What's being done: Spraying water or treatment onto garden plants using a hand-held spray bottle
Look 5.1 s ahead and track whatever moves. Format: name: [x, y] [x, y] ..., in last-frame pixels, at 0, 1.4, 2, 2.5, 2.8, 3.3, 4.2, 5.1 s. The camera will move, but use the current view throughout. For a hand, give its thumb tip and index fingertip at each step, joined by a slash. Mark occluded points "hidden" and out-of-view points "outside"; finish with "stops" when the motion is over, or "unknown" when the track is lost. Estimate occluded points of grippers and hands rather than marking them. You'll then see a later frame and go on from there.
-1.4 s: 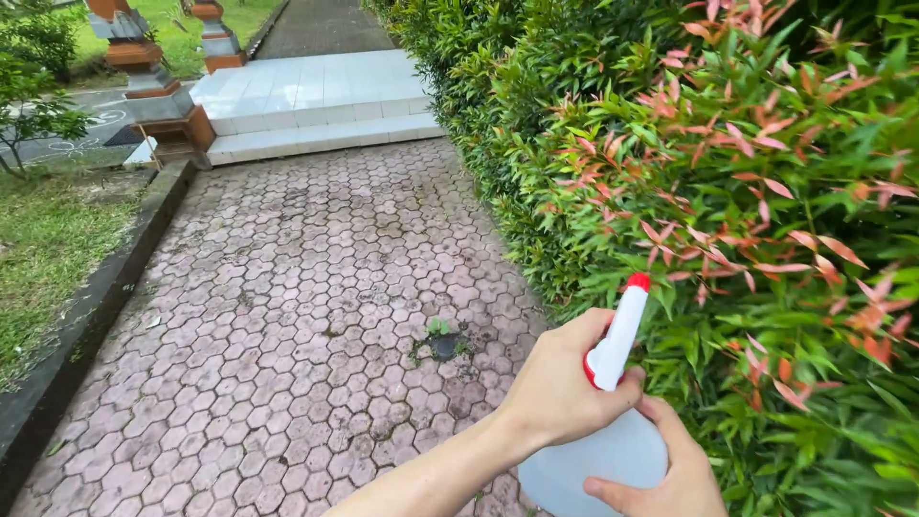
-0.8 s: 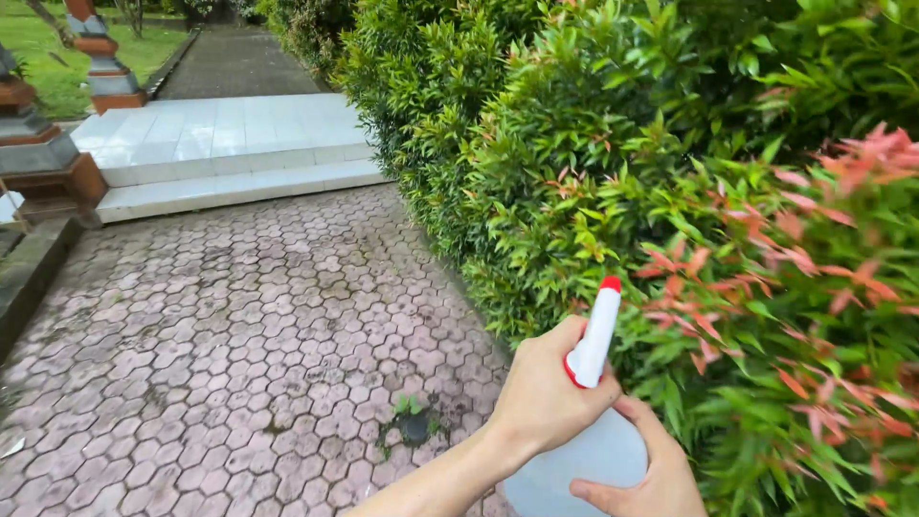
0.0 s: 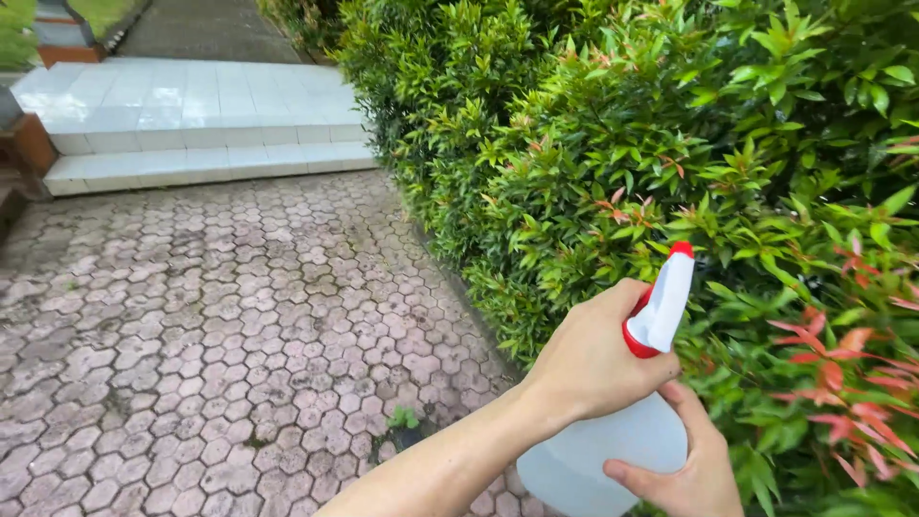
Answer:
white spray bottle with red nozzle: [620, 422] [518, 249] [445, 190] [423, 166] [415, 147] [419, 126] [382, 91] [335, 71]
left hand: [664, 363]/[656, 319] [542, 194]/[529, 190] [451, 140]/[458, 135] [426, 118]/[429, 116] [420, 107]/[417, 105] [424, 89]/[427, 88] [385, 57]/[386, 56] [338, 39]/[342, 39]
right hand: [610, 466]/[646, 380] [513, 285]/[545, 250] [443, 226]/[480, 200] [424, 200]/[459, 175] [414, 175]/[444, 157] [418, 148]/[443, 133] [382, 112]/[407, 99] [335, 89]/[355, 79]

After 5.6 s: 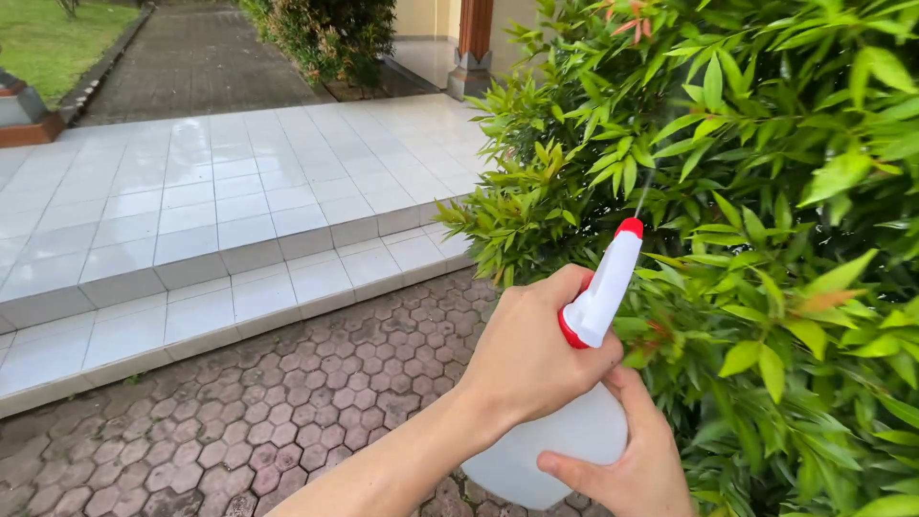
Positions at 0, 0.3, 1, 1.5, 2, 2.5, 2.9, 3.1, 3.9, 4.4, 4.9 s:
white spray bottle with red nozzle: [560, 411] [530, 372] [417, 295] [397, 262] [420, 223] [426, 183] [417, 170] [404, 160] [382, 144] [429, 170] [462, 133]
left hand: [602, 345]/[600, 314] [563, 305]/[559, 287] [431, 230]/[431, 221] [410, 199]/[413, 194] [433, 166]/[436, 164] [441, 130]/[440, 128] [435, 119]/[443, 116] [419, 117]/[418, 116] [394, 110]/[402, 108] [440, 130]/[443, 130] [472, 97]/[477, 98]
right hand: [546, 459]/[580, 371] [521, 418]/[557, 340] [411, 341]/[475, 291] [394, 307]/[449, 269] [412, 261]/[465, 234] [416, 219]/[466, 187] [408, 200]/[456, 176] [394, 190]/[444, 165] [372, 168]/[414, 154] [421, 198]/[466, 194] [454, 156]/[494, 148]

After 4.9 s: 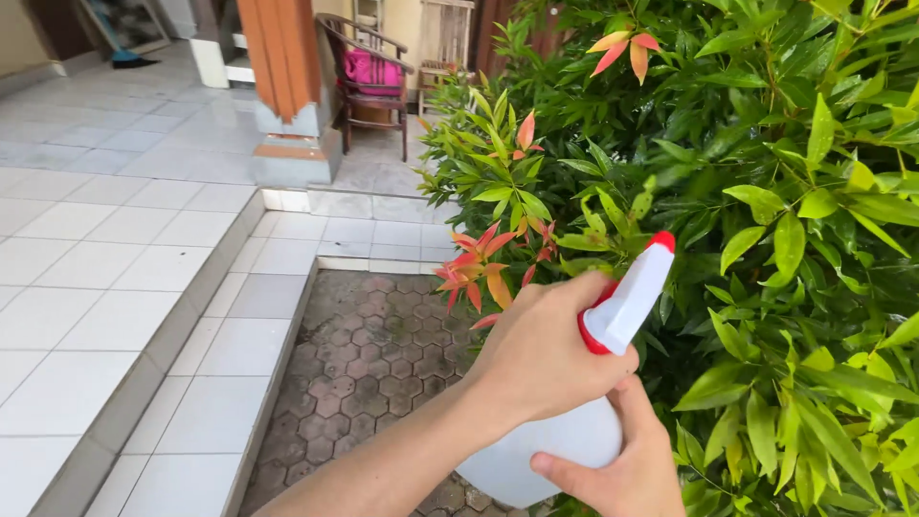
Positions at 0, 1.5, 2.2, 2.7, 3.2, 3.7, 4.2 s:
white spray bottle with red nozzle: [560, 416] [382, 219] [435, 210] [426, 189] [389, 150] [368, 130] [353, 126]
left hand: [612, 351]/[605, 337] [411, 144]/[405, 143] [469, 150]/[465, 151] [445, 139]/[441, 142] [415, 99]/[418, 100] [393, 89]/[394, 90] [376, 92]/[377, 90]
right hand: [539, 459]/[578, 369] [377, 261]/[440, 211] [423, 247]/[478, 207] [419, 211]/[464, 190] [381, 179]/[431, 152] [357, 154]/[404, 125] [340, 150]/[381, 122]

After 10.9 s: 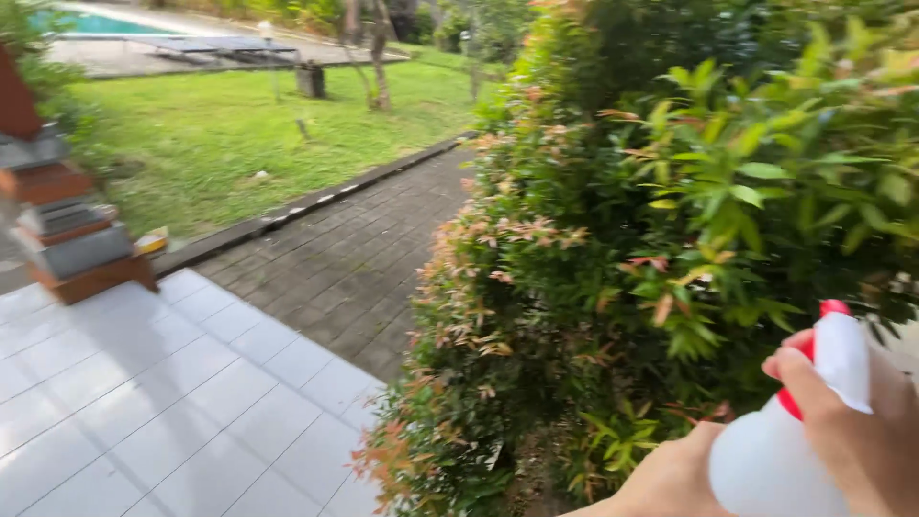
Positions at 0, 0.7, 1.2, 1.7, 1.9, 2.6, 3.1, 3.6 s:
white spray bottle with red nozzle: [787, 448] [917, 428] [883, 436] [907, 489] outside outside outside outside
left hand: outside/[755, 431] outside/[840, 422] [907, 501]/[804, 419] outside/[823, 476] outside/[847, 491] outside outside outside
right hand: [778, 361]/[785, 372] [883, 341]/[889, 352] [864, 343]/[870, 347] [909, 392]/outside outside outside outside outside

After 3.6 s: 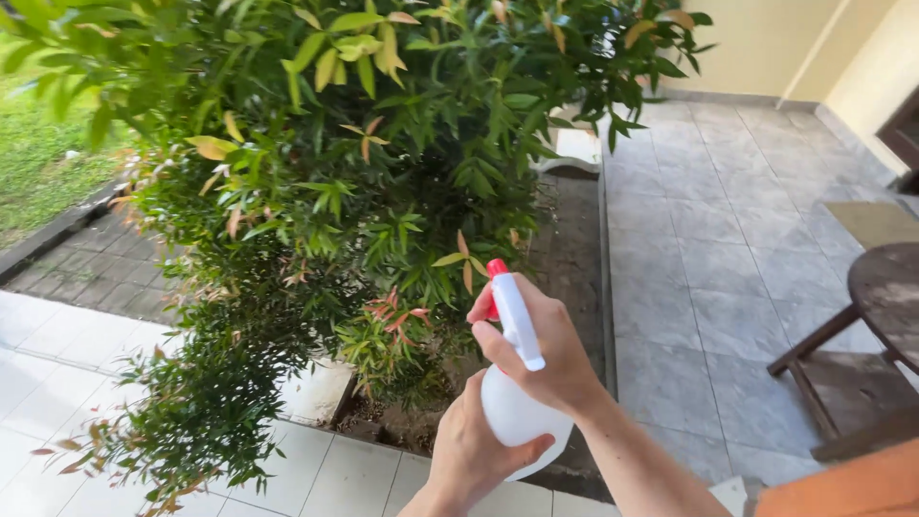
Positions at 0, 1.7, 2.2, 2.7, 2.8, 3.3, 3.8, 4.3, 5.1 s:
white spray bottle with red nozzle: [523, 388] [665, 191] [691, 116] [683, 70] [676, 56] outside outside outside outside
right hand: [480, 324]/[484, 323] [633, 182]/[631, 174] [664, 119]/[668, 118] [676, 34]/[673, 30] [675, 13]/[672, 11] outside outside outside outside

